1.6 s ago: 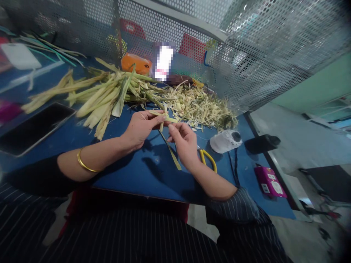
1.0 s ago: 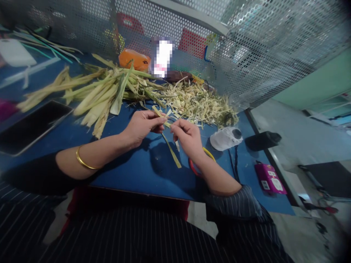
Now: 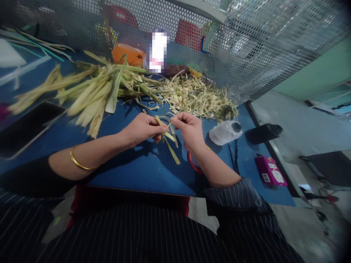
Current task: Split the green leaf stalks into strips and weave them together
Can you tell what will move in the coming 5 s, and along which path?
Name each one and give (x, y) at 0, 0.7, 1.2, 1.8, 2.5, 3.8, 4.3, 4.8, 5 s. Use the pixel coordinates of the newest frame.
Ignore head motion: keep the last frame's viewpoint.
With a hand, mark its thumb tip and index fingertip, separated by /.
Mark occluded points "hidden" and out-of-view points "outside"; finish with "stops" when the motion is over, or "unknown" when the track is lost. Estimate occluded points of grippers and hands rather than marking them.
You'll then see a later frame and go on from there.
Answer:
woven cross of leaf strips: (164, 129) (170, 135) (163, 112) (162, 114) (163, 117) (163, 125) (164, 128) (165, 127) (164, 121)
left hand: (171, 131)/(168, 133) (172, 136)/(166, 144) (168, 115)/(168, 115) (167, 119)/(164, 111) (163, 119)/(165, 113) (171, 124)/(166, 127) (170, 132)/(164, 138) (170, 123)/(163, 133) (166, 109)/(163, 125)
right hand: (172, 118)/(174, 123) (170, 120)/(173, 125) (179, 116)/(177, 125) (161, 128)/(163, 134) (168, 119)/(172, 125) (169, 118)/(172, 122) (167, 121)/(166, 123) (176, 111)/(173, 118) (172, 114)/(172, 120)

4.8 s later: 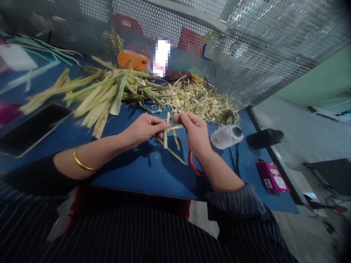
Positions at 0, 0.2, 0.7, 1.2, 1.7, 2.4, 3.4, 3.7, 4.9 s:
woven cross of leaf strips: (167, 129) (166, 124) (166, 125) (166, 128) (167, 132) (166, 126) (165, 125) (163, 117) (166, 121)
left hand: (172, 126)/(165, 136) (168, 113)/(165, 128) (169, 125)/(167, 130) (171, 129)/(166, 132) (171, 132)/(164, 140) (169, 118)/(167, 128) (169, 123)/(165, 126) (165, 114)/(164, 118) (169, 120)/(165, 125)
right hand: (178, 115)/(175, 122) (175, 118)/(174, 123) (172, 123)/(175, 123) (170, 124)/(173, 127) (169, 124)/(170, 125) (173, 120)/(174, 123) (166, 129)/(168, 136) (172, 122)/(171, 124) (169, 125)/(169, 123)

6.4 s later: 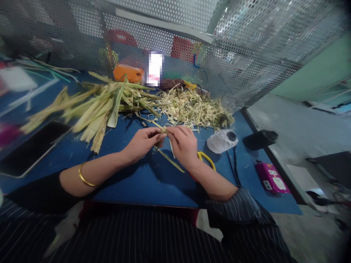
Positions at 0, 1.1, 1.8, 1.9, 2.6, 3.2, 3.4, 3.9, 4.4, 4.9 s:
woven cross of leaf strips: (164, 131) (147, 114) (143, 111) (142, 108) (139, 102) (154, 149) (150, 157) stops
long narrow green leaf strip: (167, 157) (167, 157) (167, 157) (167, 157) (160, 156) (160, 143) (166, 149) stops
short pale leaf strip: (172, 148) (172, 148) (172, 148) (171, 142) (156, 144) (156, 136) hidden hidden hidden hidden
broad pale yellow-green leaf piece: hidden hidden hidden hidden hidden hidden hidden (137, 95) (129, 83) (164, 135)
left hand: (167, 135)/(164, 141) (155, 117)/(151, 117) (148, 115)/(145, 113) (147, 112)/(144, 112) (147, 108)/(145, 110) (150, 149)/(157, 146) (139, 140)/(148, 138) (137, 95)/(137, 95) (133, 77)/(131, 79) (170, 133)/(166, 135)
right hand: (169, 133)/(164, 130) (182, 129)/(181, 130) (175, 140)/(177, 142) (171, 140)/(176, 141) (170, 157)/(169, 157) (166, 139)/(164, 133) (155, 153)/(152, 141) (155, 149)/(156, 138) (156, 148)/(157, 138) (170, 135)/(167, 129)

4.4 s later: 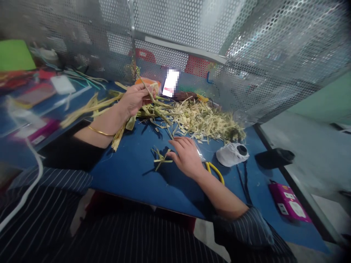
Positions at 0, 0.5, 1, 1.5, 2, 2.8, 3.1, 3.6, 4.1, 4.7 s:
broad pale yellow-green leaf piece: (150, 94) (177, 140) (176, 140) (174, 131) (177, 131) (176, 136) (179, 134) (181, 130) (187, 136) (186, 137)
left hand: (154, 89)/(153, 91) (182, 139)/(178, 141) (179, 139)/(173, 138) (167, 117)/(162, 123) (169, 121)/(162, 123) (173, 129)/(167, 133) (173, 128)/(169, 129) (168, 123)/(165, 122) (185, 137)/(182, 138) (184, 138)/(182, 140)
right hand: (167, 152)/(168, 143) (182, 141)/(179, 136) (182, 142)/(180, 139) (186, 143)/(184, 145) (188, 138)/(187, 143) (185, 141)/(182, 140) (189, 138)/(189, 141) (196, 133)/(195, 137) (190, 136)/(190, 142) (192, 133)/(192, 139)

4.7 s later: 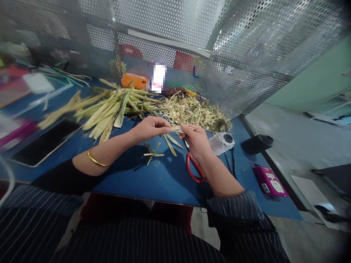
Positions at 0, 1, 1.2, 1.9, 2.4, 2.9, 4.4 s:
broad pale yellow-green leaf piece: (175, 129) (175, 130) (176, 129) (175, 128) (176, 127) (177, 127) (172, 120)
left hand: (173, 130)/(172, 132) (174, 132)/(168, 136) (168, 133)/(165, 134) (161, 133)/(165, 132) (163, 132)/(165, 138) (162, 133)/(165, 135) (166, 124)/(164, 127)
right hand: (180, 125)/(181, 131) (179, 128)/(179, 130) (184, 126)/(184, 128) (187, 123)/(184, 128) (188, 122)/(188, 125) (188, 122)/(188, 124) (193, 147)/(194, 146)

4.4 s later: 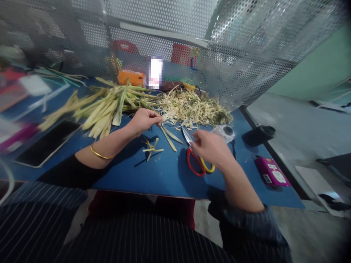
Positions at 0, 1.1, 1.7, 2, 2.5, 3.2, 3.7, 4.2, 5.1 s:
scissors with red and yellow handles: (194, 148) (203, 143) (202, 139) (202, 136) (193, 142) (191, 150) stops
broad pale yellow-green leaf piece: (169, 115) (181, 105) (183, 114) (182, 113) (170, 112) (161, 109) (157, 115) (159, 116) (171, 120)
left hand: (164, 119)/(162, 123) (175, 110)/(173, 114) (185, 116)/(183, 120) (185, 118)/(182, 120) (174, 109)/(173, 111) (161, 103)/(160, 106) (159, 109)/(158, 112) (159, 111)/(159, 112) (167, 119)/(162, 117)
right hand: (191, 141)/(193, 140) (197, 154)/(199, 139) (193, 140)/(196, 135) (195, 137)/(197, 135) (193, 142)/(197, 141) (165, 119)/(167, 120) (164, 142)/(161, 143) (166, 138)/(163, 138) (180, 115)/(180, 116)

